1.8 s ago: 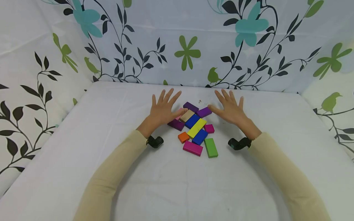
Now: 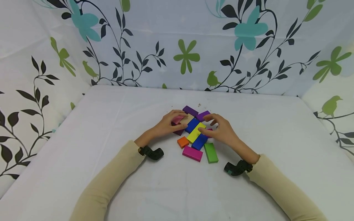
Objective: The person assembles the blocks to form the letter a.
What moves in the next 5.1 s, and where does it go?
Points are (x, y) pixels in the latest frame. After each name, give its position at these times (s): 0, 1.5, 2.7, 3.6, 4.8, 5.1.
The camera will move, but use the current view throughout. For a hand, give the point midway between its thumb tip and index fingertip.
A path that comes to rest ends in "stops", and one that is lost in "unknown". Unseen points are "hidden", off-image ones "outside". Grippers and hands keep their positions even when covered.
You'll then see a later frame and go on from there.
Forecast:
yellow block: (195, 133) (196, 132) (198, 131) (201, 128) (207, 122) (208, 121)
right hand: (199, 125) (193, 132) (196, 130) (199, 127) (205, 122) (205, 121)

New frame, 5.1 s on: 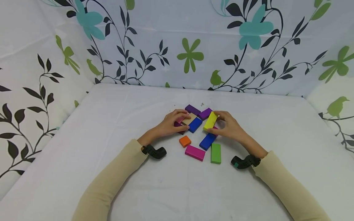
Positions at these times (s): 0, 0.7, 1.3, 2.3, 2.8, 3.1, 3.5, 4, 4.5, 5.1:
yellow block: (211, 121) (214, 118) (217, 116) stops
left hand: (185, 123) (186, 123) (185, 124) (185, 124) (185, 123) (185, 123) (185, 123) (185, 123) (185, 123) (184, 115)
right hand: (208, 121) (211, 118) (214, 116) stops

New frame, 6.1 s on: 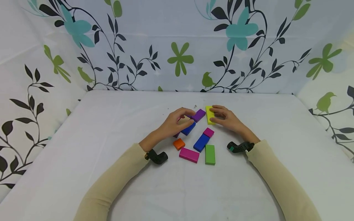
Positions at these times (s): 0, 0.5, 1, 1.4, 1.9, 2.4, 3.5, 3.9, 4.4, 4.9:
bright purple block: (199, 115) (199, 115) (199, 115) (199, 115) (199, 115) (198, 115) (199, 113) (199, 112) (200, 111) (200, 108)
left hand: (191, 118) (202, 113) (207, 109) (206, 111) (201, 113) (199, 116) (198, 114) (197, 113) (198, 111) (198, 108)

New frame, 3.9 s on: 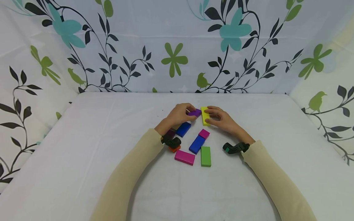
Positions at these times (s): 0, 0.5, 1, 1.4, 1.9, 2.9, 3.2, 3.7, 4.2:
bright purple block: (194, 113) (195, 111) (195, 109) (196, 107) stops
left hand: (193, 114) (193, 112) (193, 109) (194, 107) (193, 105) (189, 106) stops

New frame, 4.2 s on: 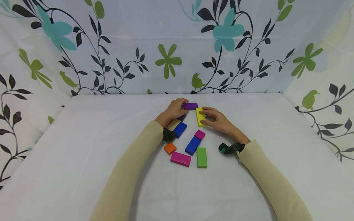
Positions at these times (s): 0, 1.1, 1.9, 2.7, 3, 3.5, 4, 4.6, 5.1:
dark purple block: (182, 117) (182, 117) (178, 115) (177, 113) (177, 112) stops
left hand: (185, 105) (178, 110) (173, 114) (172, 113) (173, 112) stops

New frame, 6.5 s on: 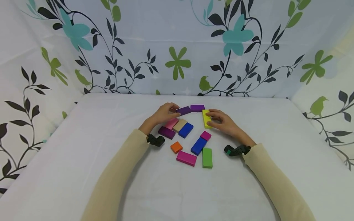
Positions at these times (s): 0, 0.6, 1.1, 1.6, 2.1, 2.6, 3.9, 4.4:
left hand: (176, 111) (174, 112) (174, 112) (175, 112) (176, 109) (181, 110) (200, 124) (204, 132)

